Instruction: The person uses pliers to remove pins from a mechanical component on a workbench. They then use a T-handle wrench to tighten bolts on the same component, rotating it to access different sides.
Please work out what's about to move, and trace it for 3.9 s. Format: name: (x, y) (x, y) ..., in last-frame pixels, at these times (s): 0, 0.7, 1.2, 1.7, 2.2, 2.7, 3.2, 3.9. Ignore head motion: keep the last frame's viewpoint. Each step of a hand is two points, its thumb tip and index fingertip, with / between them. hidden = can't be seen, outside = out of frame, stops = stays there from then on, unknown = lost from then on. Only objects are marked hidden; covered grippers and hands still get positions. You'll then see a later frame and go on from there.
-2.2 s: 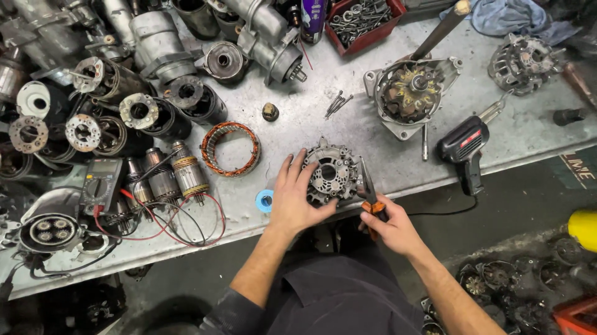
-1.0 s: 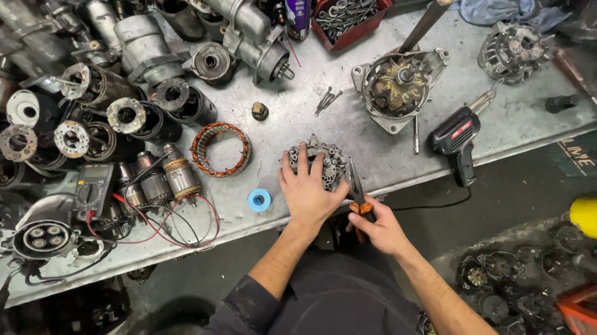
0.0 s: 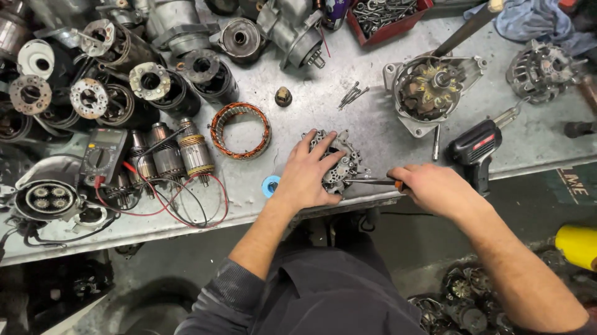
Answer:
orange-handled needle-nose pliers: (390, 183) (391, 186) (390, 187) (388, 185) (408, 193) (412, 194) (381, 161) (375, 156)
left hand: (335, 200)/(345, 151) (335, 201)/(342, 154) (345, 190)/(341, 157) (344, 189)/(341, 156) (346, 189)/(342, 154) (343, 199)/(343, 156) (292, 196)/(281, 174) (333, 206)/(290, 170)
right hand: (403, 191)/(392, 174) (401, 198)/(394, 186) (399, 203)/(389, 188) (397, 204)/(388, 186) (415, 211)/(405, 197) (412, 209)/(418, 196) (388, 185)/(400, 157) (372, 173)/(385, 148)

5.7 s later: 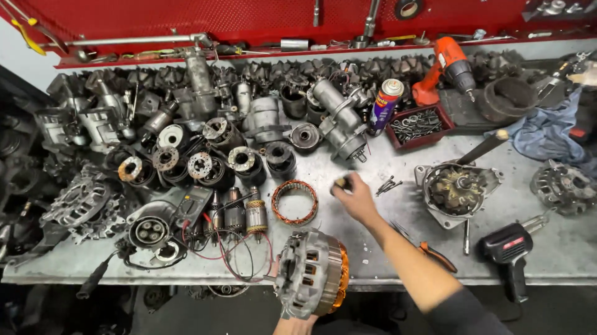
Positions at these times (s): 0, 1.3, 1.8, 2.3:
perforated alternator rear housing with stator: (312, 274) (411, 325) outside outside
small brass-topped cap: (343, 183) (399, 311) outside (432, 333)
left hand: (293, 314)/(316, 305) (372, 281)/(400, 281) (377, 296)/(411, 294) (412, 298)/(441, 297)
right hand: (334, 190)/(341, 183) outside/(401, 326) unknown

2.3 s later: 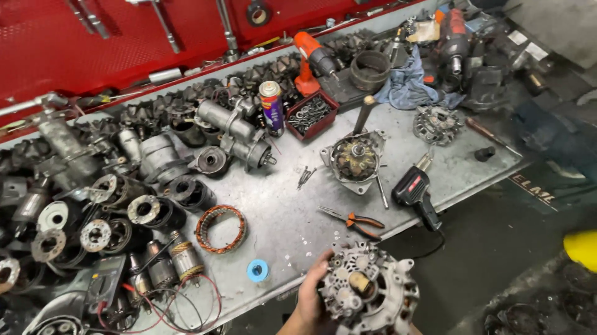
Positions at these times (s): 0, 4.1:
perforated alternator rear housing with stator: (368, 288) (337, 256)
left hand: (322, 261)/(346, 249) (340, 251)/(320, 234)
right hand: (354, 334)/(351, 317) (306, 331)/(289, 291)

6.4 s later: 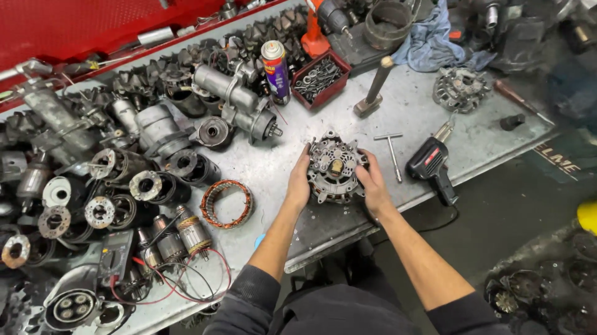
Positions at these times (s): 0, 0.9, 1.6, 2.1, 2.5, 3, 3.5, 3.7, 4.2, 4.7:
perforated alternator rear housing with stator: (334, 169) (336, 160) (332, 160) (337, 166) (336, 170) (337, 166) (339, 156) (336, 163) (330, 166) (342, 165)
small brass-topped cap: (336, 167) (339, 158) (333, 158) (339, 163) (337, 170) (339, 166) (340, 152) (336, 160) (331, 163) (345, 162)
left hand: (303, 156)/(308, 144) (309, 149)/(318, 143) (307, 154)/(312, 146) (306, 152)/(313, 152) (336, 202)/(316, 168) (331, 198)/(316, 163) (309, 129)/(330, 142) (305, 154)/(312, 157) (306, 157)/(310, 159) (323, 124)/(311, 133)
right hand: (359, 169)/(356, 152) (348, 136)/(338, 149) (342, 136)/(334, 145) (353, 140)/(338, 152) (356, 199)/(351, 168) (358, 200)/(356, 171) (349, 117)/(336, 133) (358, 123)/(348, 146) (349, 132)/(335, 153) (374, 182)/(373, 178)

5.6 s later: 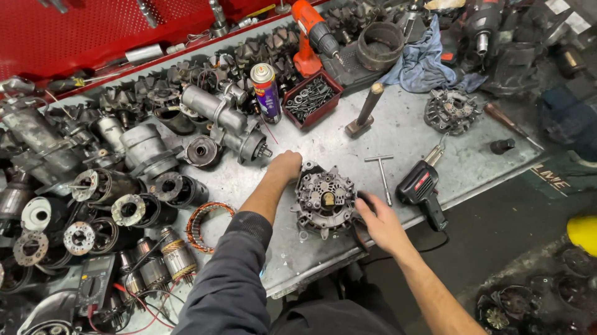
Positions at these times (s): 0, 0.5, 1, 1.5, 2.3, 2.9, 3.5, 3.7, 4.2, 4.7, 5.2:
perforated alternator rear housing with stator: (326, 201) (326, 201) (326, 201) (326, 201) (326, 201) (326, 201) (333, 209) (331, 208) (332, 210) stops
small brass-topped cap: (328, 199) (328, 199) (328, 199) (328, 199) (328, 199) (328, 199) (335, 205) (333, 204) (335, 205) stops
bunch of long bolts: hidden hidden (296, 146) (334, 232) (305, 236) (311, 247) (299, 244) (300, 245) hidden hidden hidden
left hand: (296, 166)/(296, 164) (296, 162)/(296, 161) (298, 157)/(290, 155) (335, 240)/(339, 233) (301, 235)/(300, 210) (310, 233)/(315, 224) (294, 234)/(298, 227) (294, 236)/(297, 230) (305, 238)/(303, 229) (305, 243)/(302, 225) (314, 247)/(303, 218)
right hand: (358, 203)/(359, 193) (433, 247)/(419, 243) (448, 260)/(434, 253) (342, 242)/(341, 223) (396, 233)/(401, 215) (373, 231)/(379, 221) (375, 241)/(376, 225) (370, 243)/(373, 226) (340, 268)/(339, 238) (348, 246)/(349, 237) (338, 245)/(343, 241)

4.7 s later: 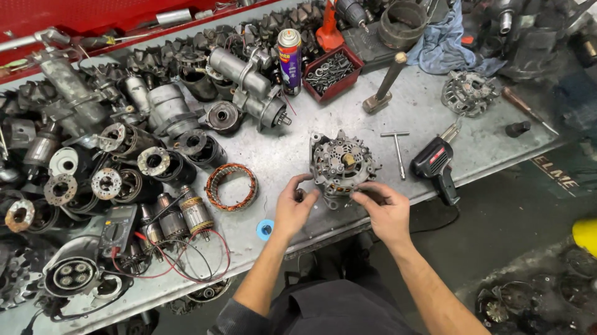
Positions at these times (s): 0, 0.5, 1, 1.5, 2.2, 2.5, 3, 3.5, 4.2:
bunch of long bolts: hidden hidden hidden hidden (308, 202) (327, 219) hidden hidden hidden
left hand: (315, 193)/(313, 178) (324, 197)/(315, 171) (331, 198)/(318, 172) (301, 175)/(294, 169) (305, 195)/(312, 187) (323, 211)/(327, 201) (327, 202)/(335, 198) (327, 197)/(320, 185) (329, 185)/(327, 172)
right hand: (356, 196)/(358, 188) (349, 190)/(353, 186) (342, 194)/(344, 183) (374, 185)/(381, 174) (347, 211)/(352, 201) (329, 233)/(331, 218) (358, 213)/(362, 200) (364, 214)/(366, 195) (377, 206)/(380, 189)

